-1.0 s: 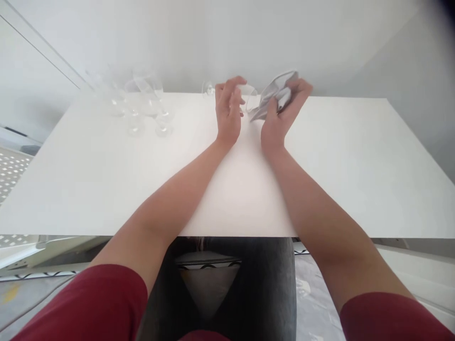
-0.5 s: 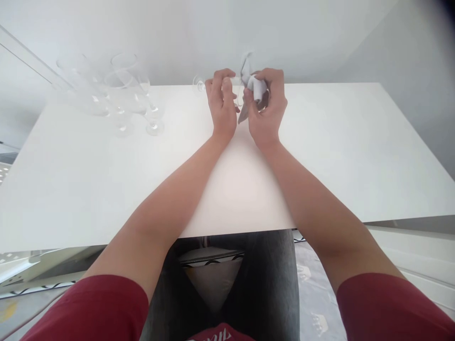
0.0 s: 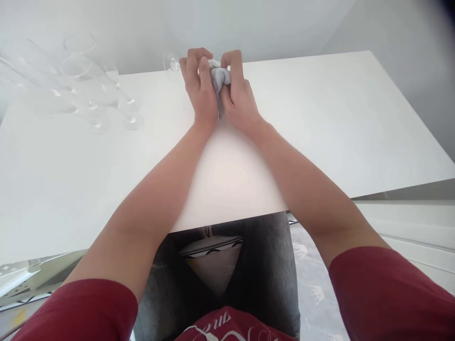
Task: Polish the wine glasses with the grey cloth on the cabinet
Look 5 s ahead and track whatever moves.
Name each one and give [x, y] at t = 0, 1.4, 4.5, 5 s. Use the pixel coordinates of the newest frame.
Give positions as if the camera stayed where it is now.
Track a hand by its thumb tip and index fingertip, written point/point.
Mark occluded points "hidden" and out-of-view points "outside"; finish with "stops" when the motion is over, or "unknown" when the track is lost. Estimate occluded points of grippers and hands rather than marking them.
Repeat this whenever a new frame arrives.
clear wine glass: [199, 70] [224, 59] [230, 75] [250, 54]
grey cloth: [220, 80] [240, 73] [244, 84] hidden
left hand: [200, 44]/[212, 62] [244, 76]/[248, 51] [233, 64]/[236, 54] [224, 64]/[238, 53]
right hand: [213, 86]/[219, 75] [252, 66]/[245, 44] [247, 56]/[238, 55] unknown

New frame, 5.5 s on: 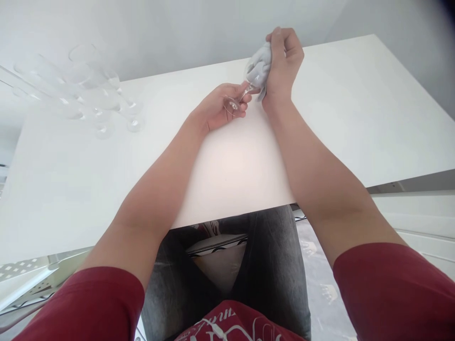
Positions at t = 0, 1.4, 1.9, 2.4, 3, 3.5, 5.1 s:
clear wine glass: [253, 80] [242, 62] [248, 70] [245, 65] [235, 74] [229, 53] [228, 51]
grey cloth: hidden [245, 48] [258, 39] [253, 58] [236, 50] [247, 50] [243, 42]
left hand: [248, 79]/[252, 88] [228, 57]/[236, 85] [249, 74]/[242, 100] [243, 57]/[240, 92] [244, 80]/[238, 100] [228, 46]/[232, 81] [235, 54]/[236, 84]

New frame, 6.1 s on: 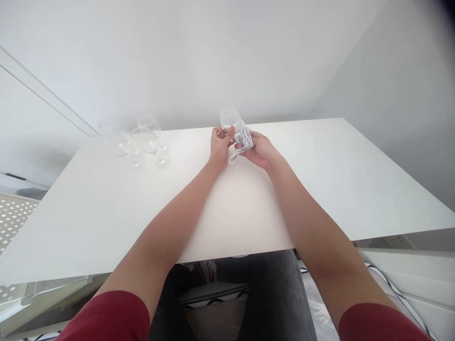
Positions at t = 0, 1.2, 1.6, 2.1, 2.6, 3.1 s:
clear wine glass: [230, 127] [218, 128] [225, 127] [224, 127] [233, 137] [293, 133]
grey cloth: [242, 140] [237, 140] [247, 126] [252, 143] [236, 157] [282, 155]
left hand: [233, 124]/[229, 131] [226, 124]/[212, 125] [230, 123]/[218, 117] [231, 123]/[221, 114] [243, 133]/[231, 118] [238, 138]/[234, 129]
right hand: [240, 133]/[238, 135] [238, 122]/[240, 129] [238, 130]/[242, 129] [254, 131]/[255, 134] [237, 162]/[231, 159] [280, 159]/[276, 149]

